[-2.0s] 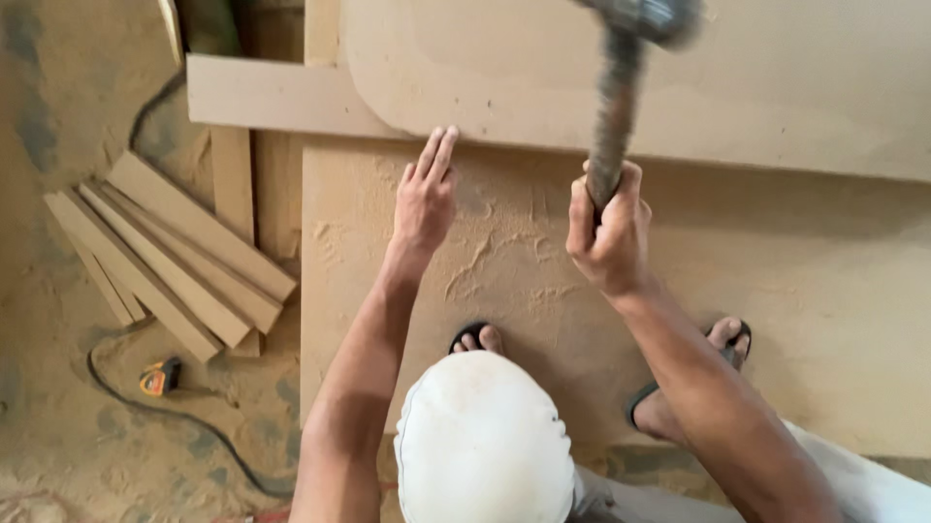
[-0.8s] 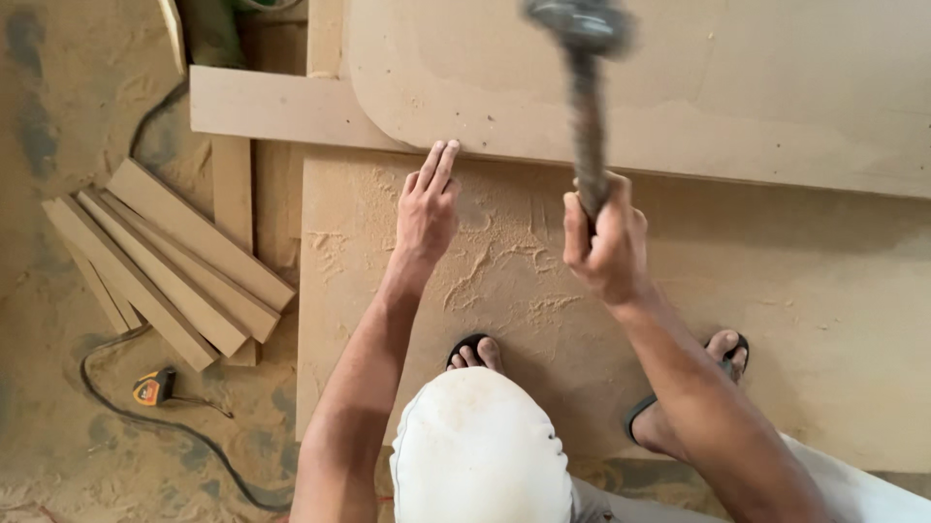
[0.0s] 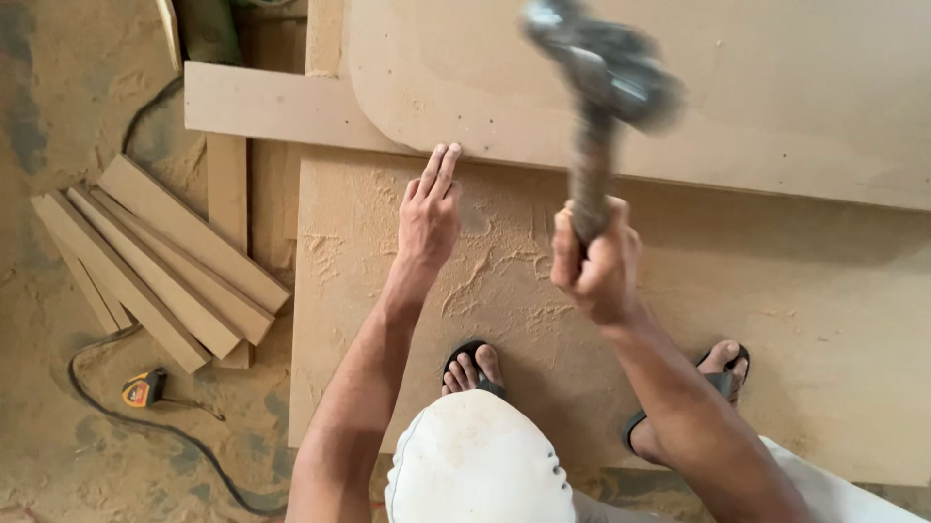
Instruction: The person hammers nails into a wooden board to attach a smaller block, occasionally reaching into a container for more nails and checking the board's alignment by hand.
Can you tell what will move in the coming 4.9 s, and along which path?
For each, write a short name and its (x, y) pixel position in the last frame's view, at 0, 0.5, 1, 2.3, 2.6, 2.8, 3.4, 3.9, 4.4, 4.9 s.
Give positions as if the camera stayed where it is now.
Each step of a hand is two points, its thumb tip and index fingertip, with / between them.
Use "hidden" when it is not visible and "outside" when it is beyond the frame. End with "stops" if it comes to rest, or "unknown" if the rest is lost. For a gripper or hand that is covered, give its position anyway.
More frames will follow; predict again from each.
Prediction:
ball-peen hammer: (595, 128) (620, 133) (597, 110) (745, 109) (750, 101) (765, 99) (794, 261) (735, 287) (713, 292) (728, 281)
small metal nail: hidden hidden hidden hidden hidden (644, 52) (641, 134) (650, 151) stops
left hand: (447, 189)/(452, 200) (447, 187)/(452, 194) (467, 160)/(468, 156) unknown
right hand: (564, 223)/(567, 222) (572, 219)/(580, 221) (615, 168)/(634, 172) (784, 103)/(738, 167) (786, 97)/(733, 155) (798, 92)/(750, 153) (764, 305)/(761, 300) (722, 326)/(728, 314) (703, 331)/(712, 319) (717, 325)/(725, 310)

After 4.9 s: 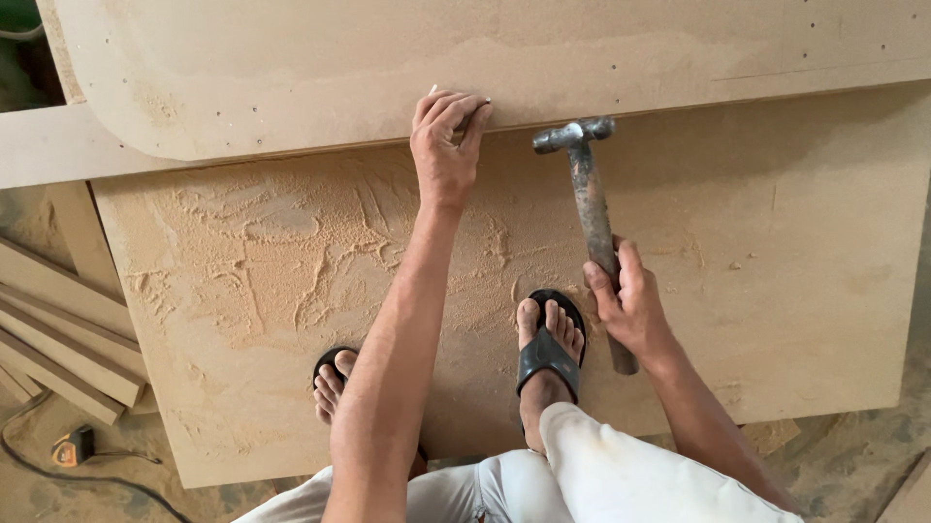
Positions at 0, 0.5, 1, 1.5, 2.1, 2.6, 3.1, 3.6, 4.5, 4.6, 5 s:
ball-peen hammer: (592, 215) (584, 189) (558, 158) (558, 156) (658, 108) (665, 78) (720, 126) (696, 149) (693, 155) (536, 140) (538, 137)
left hand: (487, 110)/(482, 100) (487, 113)/(483, 103) (488, 117)/(484, 108) (482, 118)/(480, 112) (478, 124)/(478, 112) (449, 159)/(458, 153) (453, 160)/(456, 167) (449, 167)/(451, 175) (441, 160)/(443, 166) (440, 163)/(443, 165) (435, 165)/(438, 170)
right hand: (589, 266)/(599, 247) (590, 244)/(605, 218) (578, 213)/(600, 206) (580, 223)/(600, 206) (622, 223)/(634, 213) (617, 196)/(623, 187) (623, 209)/(632, 202) (609, 213)/(613, 213) (598, 198)/(596, 202) (551, 195)/(564, 194) (543, 192)/(549, 197)

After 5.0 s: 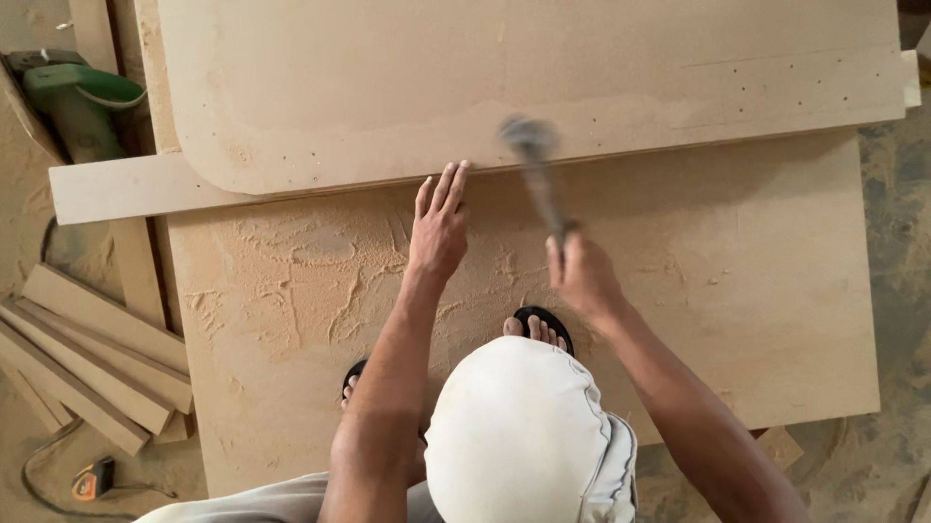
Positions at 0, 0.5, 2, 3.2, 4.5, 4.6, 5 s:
ball-peen hammer: (543, 192) (537, 191) (581, 201) (534, 188) (661, 107) (658, 114) (644, 102)
left hand: (455, 217)/(458, 221) (456, 212)/(459, 215) (461, 223)/(463, 215) (458, 213)/(459, 209) outside unknown
right hand: (548, 237)/(553, 243) (552, 238)/(564, 240) (569, 257)/(582, 248) (542, 235)/(558, 236) (602, 148)/(601, 151) stops

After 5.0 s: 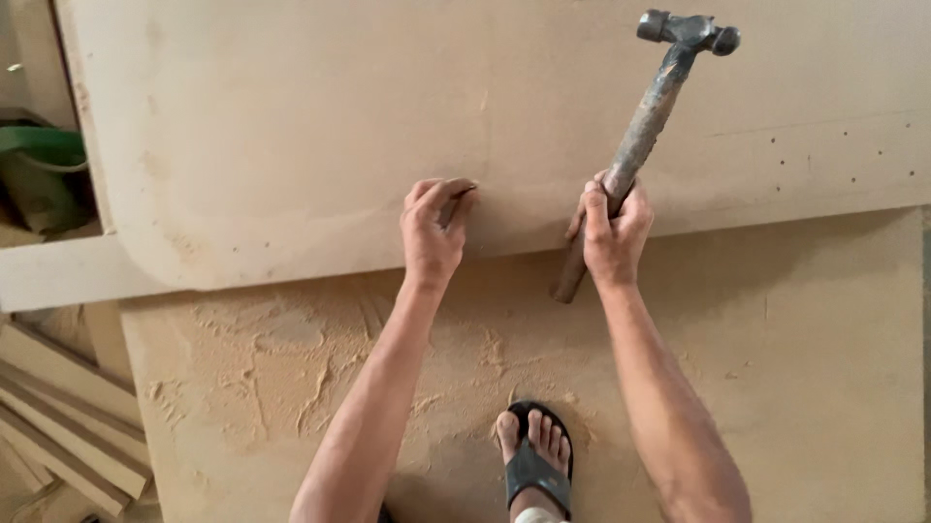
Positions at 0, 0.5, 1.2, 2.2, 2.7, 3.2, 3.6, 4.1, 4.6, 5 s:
ball-peen hammer: (644, 131) (595, 283) (578, 264) (564, 210) (579, 212) (632, 178) (544, 204) (581, 183) (612, 179) (564, 201)
small metal nail: (471, 187) (466, 205) (467, 202) (472, 204) (467, 204) (462, 218) stops
left hand: (470, 190)/(470, 181) (472, 204)/(471, 194) (476, 205)/(471, 196) (478, 206)/(477, 197) (474, 208)/(472, 200) (454, 233)/(458, 215) (445, 283)/(449, 243) stops
right hand: (591, 188)/(592, 191) (568, 333)/(572, 327) (574, 326)/(581, 312) (579, 303)/(605, 296) (569, 295)/(594, 293) (608, 273)/(616, 277) (570, 298)/(591, 302) (570, 287)/(591, 282) stops

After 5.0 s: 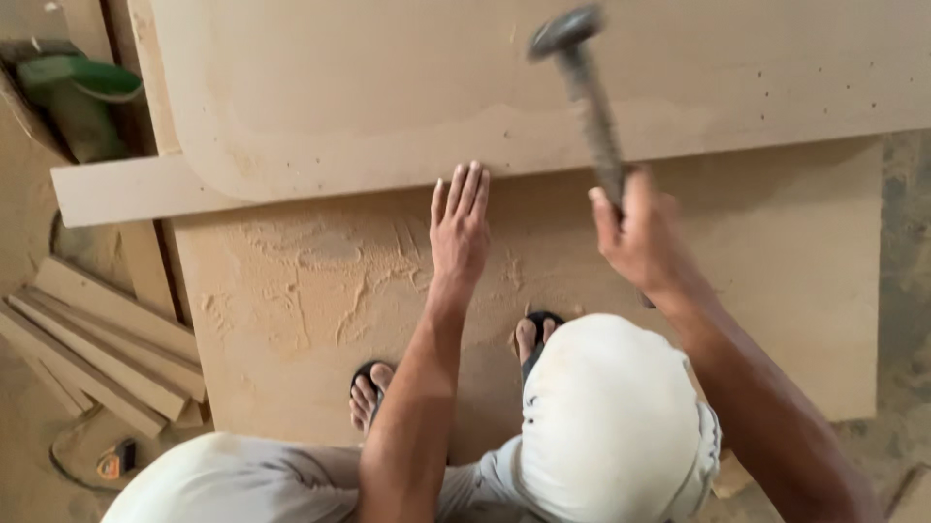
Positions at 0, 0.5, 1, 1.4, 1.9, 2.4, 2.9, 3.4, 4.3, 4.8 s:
ball-peen hammer: (595, 123) (592, 120) (589, 137) (556, 166) (562, 158) (560, 158) (577, 150) (568, 155) (567, 155) (543, 172)
right hand: (599, 204)/(618, 197) (597, 201)/(616, 196) (590, 216)/(606, 214) (568, 219)/(588, 218) (570, 216)/(584, 220) (564, 213)/(579, 208) (572, 216)/(589, 210) (564, 215)/(578, 210) (566, 223)/(581, 216) (551, 213)/(570, 210)

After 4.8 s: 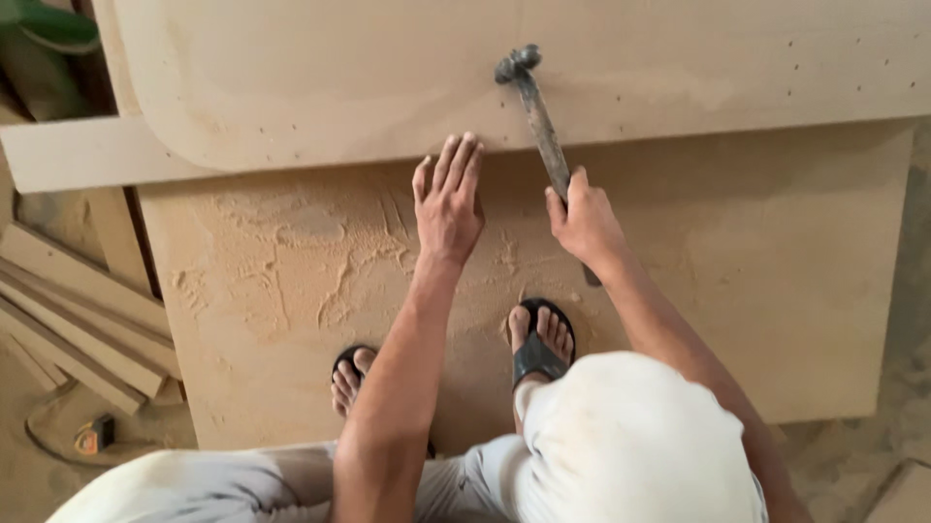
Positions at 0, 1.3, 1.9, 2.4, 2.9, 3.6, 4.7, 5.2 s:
ball-peen hammer: (545, 145) (573, 145) (573, 145) (573, 145) (573, 145) (573, 145) (590, 179) (554, 174)
small metal nail: hidden outside outside outside (486, 44) (457, 127) (441, 144) (444, 142)
small metal nail: hidden outside outside outside (431, 5) (431, 5) hidden hidden
left hand: (461, 185)/(477, 143) (512, 162)/(508, 138) (509, 148)/(505, 124) (495, 156)/(484, 117) (488, 105)/(462, 63) (457, 134)/(453, 126) (443, 148)/(441, 142) (447, 149)/(442, 143)
right hand: (552, 189)/(572, 187) outside outside outside (491, 38)/(481, 36) (543, 107)/(545, 95) (591, 214)/(577, 207) (572, 227)/(581, 218)

